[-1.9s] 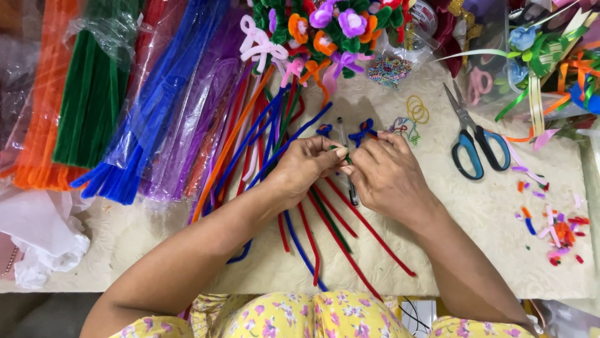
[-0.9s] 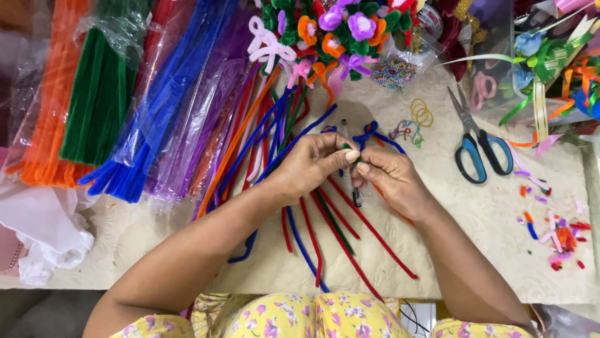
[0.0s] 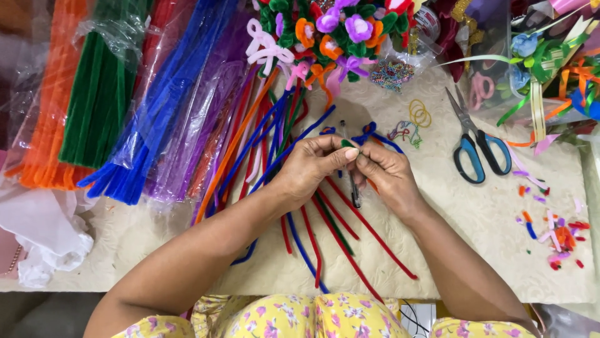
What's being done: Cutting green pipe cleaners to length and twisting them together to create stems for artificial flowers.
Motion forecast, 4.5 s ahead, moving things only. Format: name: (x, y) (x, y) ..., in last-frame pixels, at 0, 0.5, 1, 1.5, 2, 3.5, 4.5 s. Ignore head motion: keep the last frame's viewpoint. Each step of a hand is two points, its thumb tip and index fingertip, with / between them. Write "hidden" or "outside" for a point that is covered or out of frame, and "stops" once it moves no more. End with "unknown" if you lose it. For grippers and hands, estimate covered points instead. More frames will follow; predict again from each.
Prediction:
folded green pipe cleaner piece: (349, 146) (355, 156) (358, 164) (359, 161) (357, 155) (376, 149) (378, 155)
left hand: (369, 154)/(369, 153) (355, 162)/(356, 158) (354, 165)/(358, 162) (357, 165)/(356, 162) (352, 156)/(353, 150) (360, 189)/(358, 174) (358, 167)/(353, 162)
right hand: (356, 156)/(350, 171) (364, 153)/(358, 139) (367, 156)/(365, 163) (372, 152)/(362, 154) (363, 157)/(360, 160) (387, 153)/(386, 146) (390, 160)/(391, 160)

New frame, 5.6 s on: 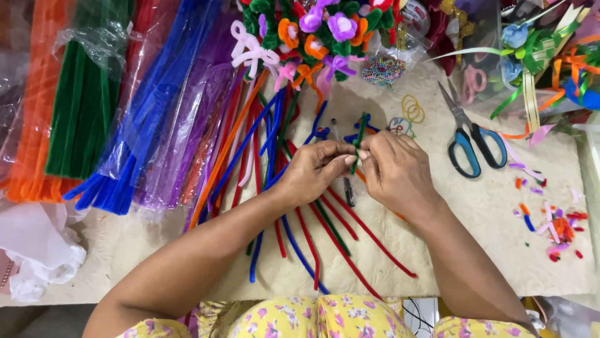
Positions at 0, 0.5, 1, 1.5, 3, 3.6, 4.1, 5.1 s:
short green pipe cleaner pair: (358, 146) (352, 146) (356, 146) (347, 140) (354, 142) (350, 141) (345, 139) (349, 136)
left hand: (351, 156)/(362, 148) (347, 162)/(355, 147) (346, 150)/(353, 152) (340, 138)/(347, 143) (345, 147)/(348, 159) (341, 140)/(348, 155) (341, 135)/(350, 147) (340, 137)/(349, 133)
right hand: (363, 149)/(363, 147) (359, 148)/(356, 149) (357, 150)/(353, 135) (361, 150)/(356, 139) (365, 148)/(354, 141) (358, 147)/(346, 138) (356, 150)/(339, 142) (349, 154)/(350, 149)

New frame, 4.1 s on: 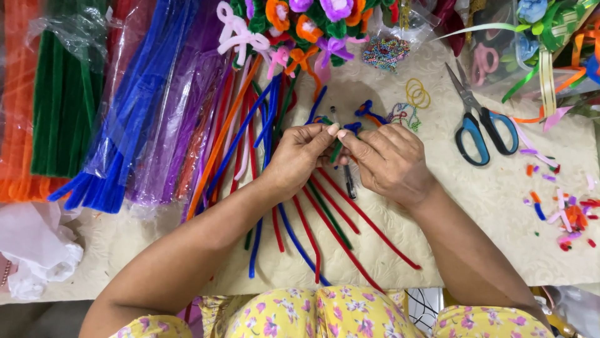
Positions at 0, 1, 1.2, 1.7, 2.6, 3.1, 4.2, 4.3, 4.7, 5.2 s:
short green pipe cleaner pair: (337, 139) (340, 133) (338, 132) (342, 136) (345, 144) (359, 145) (352, 144) (348, 139) (342, 136) (343, 141)
left hand: (340, 125)/(350, 138) (339, 128)/(349, 123) (341, 131)/(349, 131) (335, 136)/(338, 152) (339, 157)/(335, 162) (349, 153)/(355, 140) (353, 145)/(355, 140) (349, 140)/(351, 135) (341, 133)/(345, 130) (335, 136)/(337, 135)
right hand: (355, 142)/(337, 134) (348, 146)/(350, 140) (355, 143)/(357, 144) (357, 143)/(355, 134) (346, 148)/(344, 142) (368, 132)/(365, 134) (373, 136)/(362, 128) (369, 139)/(358, 132) (348, 151)/(350, 149) (356, 144)/(356, 150)

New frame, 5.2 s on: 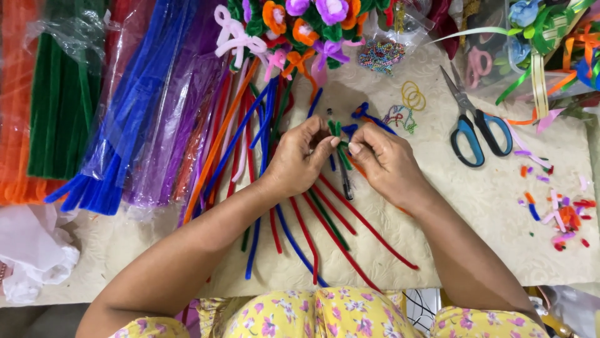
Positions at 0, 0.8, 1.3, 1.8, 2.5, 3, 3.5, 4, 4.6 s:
short green pipe cleaner pair: (339, 143) (343, 142) (343, 141) (349, 149) (347, 148) (355, 145) (348, 154) stops
left hand: (332, 138)/(334, 137) (344, 139)/(340, 135) (342, 138)/(336, 138) (347, 148)/(343, 142) (343, 154)/(351, 149) (347, 153)/(350, 141) (342, 145)/(351, 133) (349, 154)/(352, 153) (349, 153)/(352, 146)
right hand: (352, 145)/(352, 151) (356, 147)/(349, 145) (350, 145)/(344, 144) (350, 151)/(353, 147) (356, 143)/(355, 151) (356, 142)/(361, 145) stops

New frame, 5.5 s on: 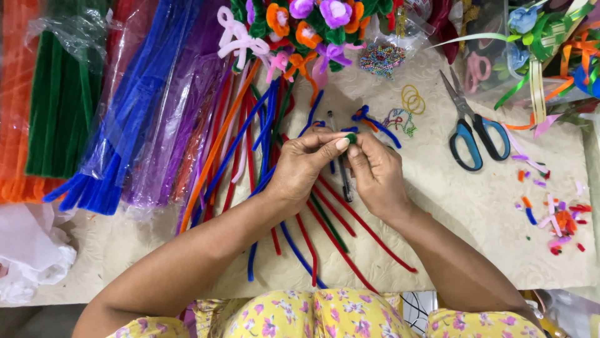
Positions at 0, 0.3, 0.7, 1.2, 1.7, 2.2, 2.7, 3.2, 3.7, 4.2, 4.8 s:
left hand: (348, 140)/(348, 131) (349, 144)/(351, 131) (346, 147)/(348, 139) (346, 141)/(347, 137) (342, 136)/(342, 128) (346, 135)/(347, 133) (345, 137)/(346, 138) (349, 136)/(349, 136) (338, 130)/(339, 132) (349, 139)/(349, 138) (345, 141)/(346, 137)
right hand: (352, 144)/(344, 157) (352, 145)/(350, 164) (350, 151)/(357, 173) (348, 148)/(356, 165) (343, 146)/(336, 167) (347, 149)/(344, 169) (343, 152)/(354, 167) (357, 140)/(341, 154) (362, 136)/(348, 157) (354, 148)/(348, 156) (358, 141)/(346, 154)

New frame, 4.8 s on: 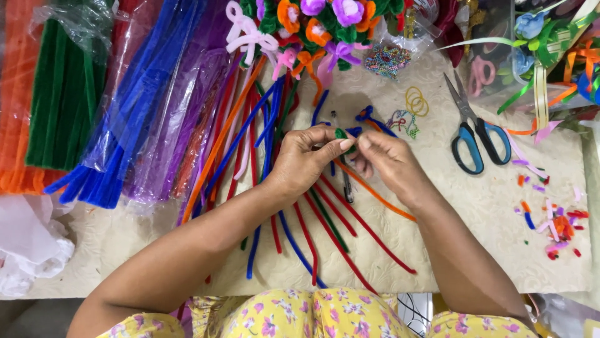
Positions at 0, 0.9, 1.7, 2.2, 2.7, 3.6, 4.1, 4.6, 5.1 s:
short green pipe cleaner pair: (344, 139) (354, 152) (349, 134) (348, 135) (346, 135) (332, 120) (319, 123) (319, 121) (326, 130)
left hand: (350, 140)/(351, 137) (353, 159)/(361, 154) (355, 140)/(360, 132) (359, 146)/(364, 137) (362, 146)/(365, 132) (334, 122)/(333, 121) (322, 124)/(320, 121) (323, 121)/(322, 118) (331, 130)/(330, 129)
right hand: (362, 140)/(350, 153) (359, 146)/(363, 149) (363, 148)/(350, 146) (355, 153)/(346, 146) (360, 152)/(350, 136) (362, 145)/(349, 134) (342, 157)/(333, 134) (342, 157)/(333, 132) (341, 152)/(335, 136)

